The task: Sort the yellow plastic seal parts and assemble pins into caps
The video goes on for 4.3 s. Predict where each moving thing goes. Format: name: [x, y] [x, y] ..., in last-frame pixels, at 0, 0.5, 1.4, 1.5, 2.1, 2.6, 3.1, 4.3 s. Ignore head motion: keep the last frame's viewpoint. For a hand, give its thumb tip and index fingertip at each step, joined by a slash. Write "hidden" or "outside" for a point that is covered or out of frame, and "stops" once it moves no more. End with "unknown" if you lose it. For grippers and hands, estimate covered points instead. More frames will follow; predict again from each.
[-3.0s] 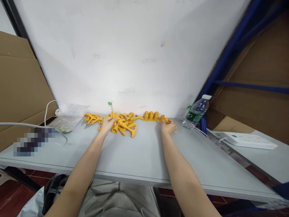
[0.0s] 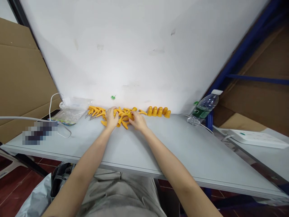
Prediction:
yellow plastic cap: [131, 118] [136, 114] [134, 116] [134, 117] [134, 116] [134, 116] [136, 113] [152, 118]
yellow T-handle corkscrew pin: [123, 114] [123, 111] [123, 116] [122, 117] [123, 117] [122, 117] [124, 116] [112, 112]
left hand: [117, 112]/[118, 108] [122, 115]/[123, 108] [123, 117]/[124, 113] [123, 118]/[123, 114] [123, 118]/[123, 114] [123, 117]/[122, 113] [123, 119]/[123, 115] [114, 112]/[115, 111]
right hand: [130, 119]/[129, 114] [131, 115]/[132, 112] [133, 117]/[131, 114] [133, 117]/[130, 114] [135, 116]/[132, 114] [136, 115]/[131, 113] [140, 113]/[136, 112] [150, 117]/[149, 115]

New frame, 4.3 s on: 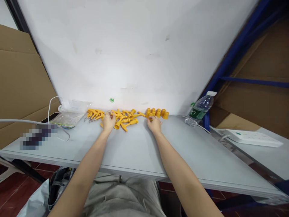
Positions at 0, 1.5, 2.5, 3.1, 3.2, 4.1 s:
yellow T-handle corkscrew pin: [111, 115] [97, 108] [95, 112] hidden hidden hidden
yellow plastic cap: hidden [133, 118] [139, 114] [132, 116] [131, 118] [156, 111]
yellow T-handle corkscrew pin: hidden hidden [127, 108] [119, 112] [118, 113] [103, 110]
left hand: [113, 115]/[113, 114] [99, 116]/[100, 109] [100, 115]/[99, 110] [117, 115]/[118, 109] [116, 116]/[118, 111] [104, 112]/[104, 109]
right hand: [148, 119]/[147, 117] [129, 117]/[130, 115] [134, 112]/[134, 112] [130, 119]/[129, 115] [129, 120]/[128, 115] [153, 112]/[155, 109]

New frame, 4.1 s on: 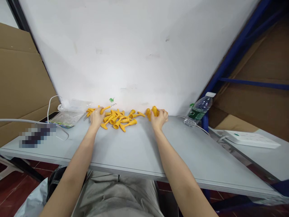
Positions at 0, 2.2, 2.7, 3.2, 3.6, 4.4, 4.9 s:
yellow plastic cap: [155, 111] [156, 118] stops
yellow plastic cap: hidden hidden hidden hidden [135, 115] [135, 114] [129, 118]
yellow T-handle corkscrew pin: hidden [141, 114] [141, 114] [141, 114] [142, 115] [124, 107] [120, 116]
right hand: [152, 112]/[155, 110] [158, 121]/[158, 120] [159, 119]/[158, 118] [138, 115]/[137, 113] [131, 116]/[131, 116] [133, 116]/[133, 114] [128, 120]/[127, 116]

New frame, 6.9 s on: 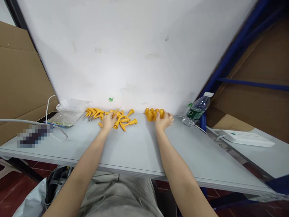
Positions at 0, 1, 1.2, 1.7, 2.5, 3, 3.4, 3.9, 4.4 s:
yellow T-handle corkscrew pin: [113, 115] [103, 107] [102, 109] [103, 111] [102, 110] hidden hidden hidden hidden
yellow T-handle corkscrew pin: [123, 126] [123, 126] [123, 126] [123, 126] [123, 126] [123, 126] [125, 126] [122, 118] [120, 118]
left hand: [115, 115]/[115, 115] [108, 115]/[107, 107] [104, 116]/[106, 109] [104, 114]/[106, 112] [98, 116]/[100, 113] [102, 116]/[101, 114] [106, 112]/[109, 109] [123, 120]/[123, 112] [120, 119]/[121, 113]
right hand: [159, 113]/[161, 111] [157, 121]/[156, 120] [157, 120]/[156, 120] [157, 120]/[156, 119] [157, 120]/[156, 120] [144, 115]/[143, 113] [133, 126]/[130, 125] [130, 119]/[128, 117] [131, 118]/[127, 117]

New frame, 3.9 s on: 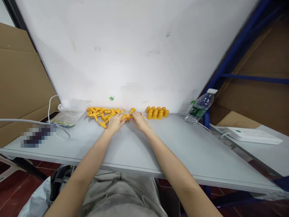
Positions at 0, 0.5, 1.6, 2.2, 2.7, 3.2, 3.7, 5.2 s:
yellow plastic cap: [131, 117] [131, 117] [132, 116] [137, 112] [170, 115] [165, 116] stops
yellow T-handle corkscrew pin: [123, 117] [122, 117] [121, 117] [121, 117] [110, 113] [107, 108] [106, 109] hidden
left hand: [125, 119]/[124, 111] [121, 118]/[122, 112] [121, 119]/[120, 114] [121, 118]/[120, 114] [112, 115]/[114, 111] [113, 113]/[112, 107] [106, 111]/[107, 108] [98, 107]/[99, 110]
right hand: [131, 118]/[129, 116] [132, 117]/[128, 116] [132, 117]/[128, 114] [140, 112]/[136, 111] [167, 115]/[170, 114] [164, 120]/[165, 119] [162, 121]/[161, 120] [161, 121]/[161, 120]

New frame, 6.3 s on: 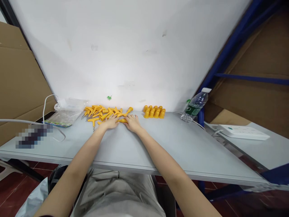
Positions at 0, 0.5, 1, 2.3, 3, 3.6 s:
yellow plastic cap: hidden [135, 112] [130, 114] [130, 116] [129, 116] [137, 110]
yellow T-handle corkscrew pin: hidden [123, 110] [120, 113] [119, 115] [119, 116] [111, 112]
left hand: [119, 122]/[121, 118] [116, 121]/[116, 116] [118, 116]/[119, 111] [120, 116]/[119, 111] [118, 116]/[119, 113] [114, 114]/[112, 110]
right hand: [124, 123]/[123, 119] [135, 113]/[132, 111] [130, 115]/[127, 112] [129, 117]/[128, 114] [127, 118]/[126, 114] [136, 110]/[136, 107]

